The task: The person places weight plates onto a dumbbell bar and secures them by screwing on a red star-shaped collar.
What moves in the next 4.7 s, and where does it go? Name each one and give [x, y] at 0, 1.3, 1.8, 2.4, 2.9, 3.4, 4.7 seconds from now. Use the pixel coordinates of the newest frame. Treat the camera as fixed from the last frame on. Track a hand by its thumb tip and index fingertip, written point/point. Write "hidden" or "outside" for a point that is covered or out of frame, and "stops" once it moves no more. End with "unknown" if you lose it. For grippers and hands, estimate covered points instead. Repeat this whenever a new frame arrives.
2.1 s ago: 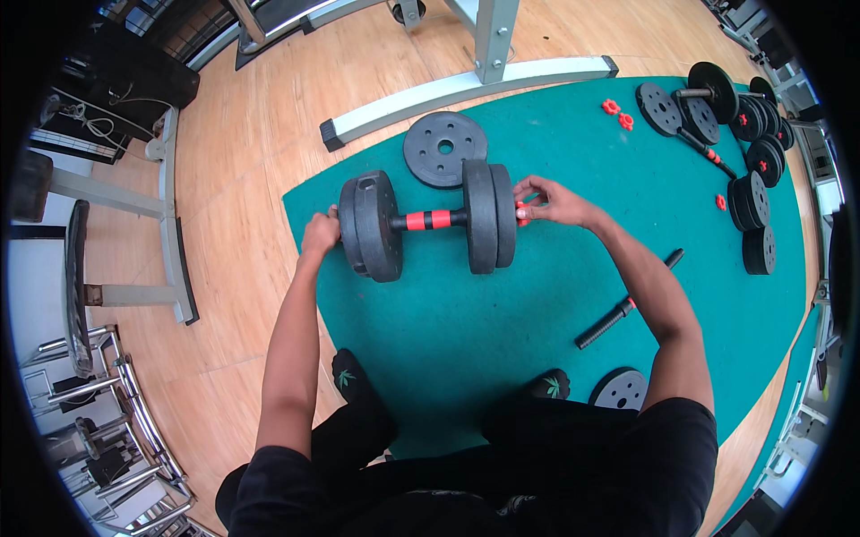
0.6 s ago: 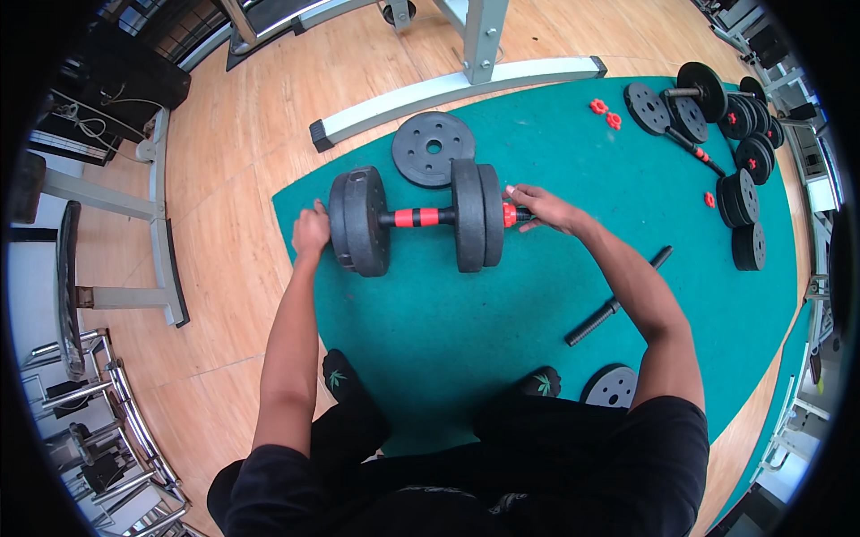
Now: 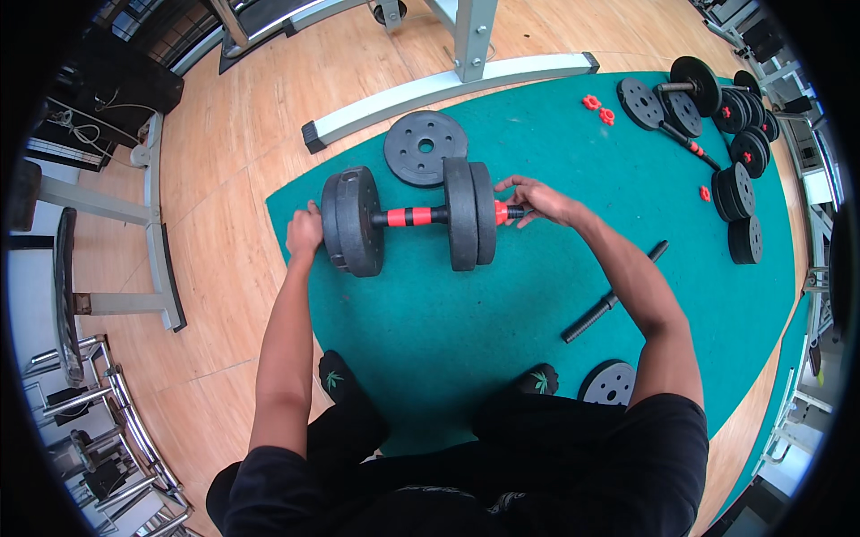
right hand: [516, 196]/[496, 194] [519, 208]/[493, 196] [518, 204]/[493, 202] [508, 198]/[494, 192] [498, 229]/[495, 198] [489, 202]/[490, 218] [493, 232]/[490, 230]

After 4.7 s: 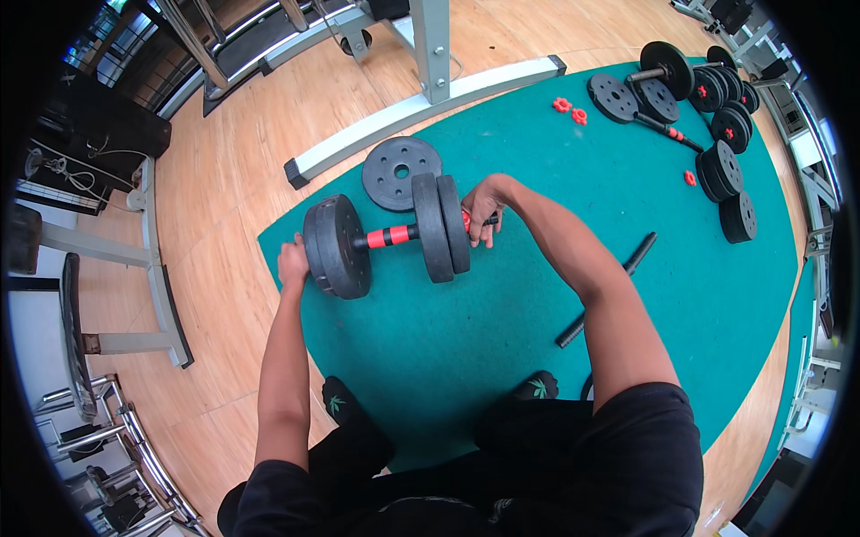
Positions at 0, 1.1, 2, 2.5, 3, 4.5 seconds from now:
black dumbbell with red handle: [388, 236] [391, 237] [391, 238] [388, 238] [396, 238] [429, 326]
left hand: [298, 233]/[297, 250] [298, 240]/[306, 256] [301, 241]/[304, 257] [298, 241]/[302, 258] [299, 239]/[304, 257] [299, 352]/[299, 358]
right hand: [474, 247]/[472, 245] [474, 222]/[473, 212] [469, 228]/[465, 212] [466, 221]/[469, 213] [472, 206]/[460, 197] [408, 341]/[413, 325]

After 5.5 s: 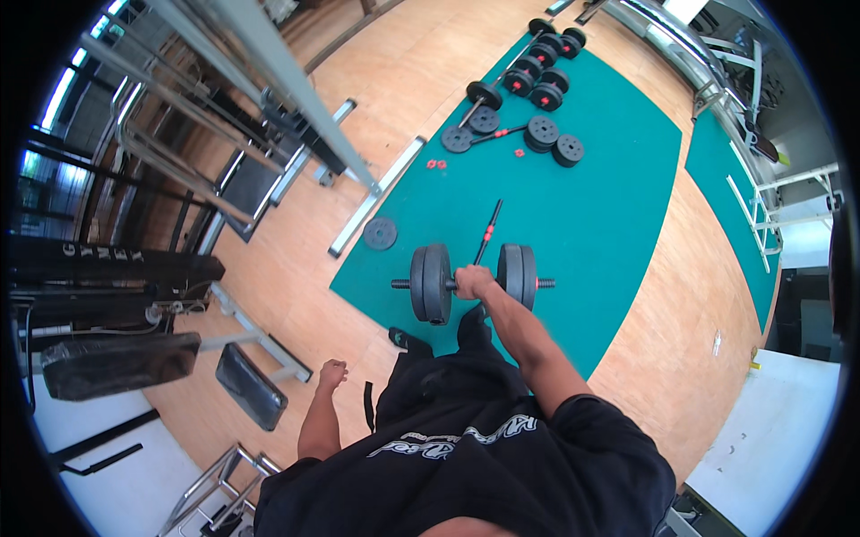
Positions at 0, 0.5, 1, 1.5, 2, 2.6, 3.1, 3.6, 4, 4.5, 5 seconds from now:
black dumbbell with red handle: [472, 283] [576, 268] [628, 218] [658, 173] [683, 141] [672, 79] [648, 33] [615, 37] [586, 60] [578, 63] [579, 60]
left hand: [344, 363]/[344, 366] [397, 295]/[393, 298] [460, 202]/[456, 208] [524, 109]/[519, 115] [568, 143]/[563, 150] [601, 57]/[598, 62] [647, 36]/[625, 24] [618, 43]/[602, 37] [588, 67]/[573, 64] [574, 68]/[564, 66] [569, 69]/[563, 68]
right hand: [458, 292]/[461, 284] [553, 263]/[557, 266] [610, 213]/[611, 219] [641, 175]/[641, 184] [668, 144]/[671, 152] [663, 86]/[662, 89] [638, 52]/[634, 52] [613, 59]/[607, 57] [585, 79]/[579, 78] [575, 81]/[569, 81] [577, 65]/[571, 59]

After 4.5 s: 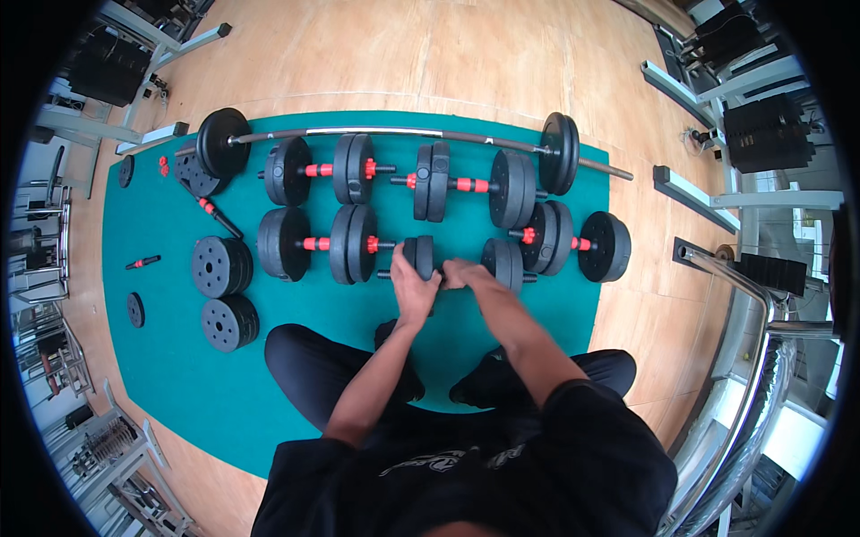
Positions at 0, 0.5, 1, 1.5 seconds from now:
left hand: [436, 268]/[402, 239] [432, 258]/[423, 240] [395, 278]/[381, 257] [255, 438]/[253, 429]
right hand: [442, 284]/[447, 271] [478, 273]/[483, 249] [489, 307]/[498, 273] [526, 471]/[529, 448]

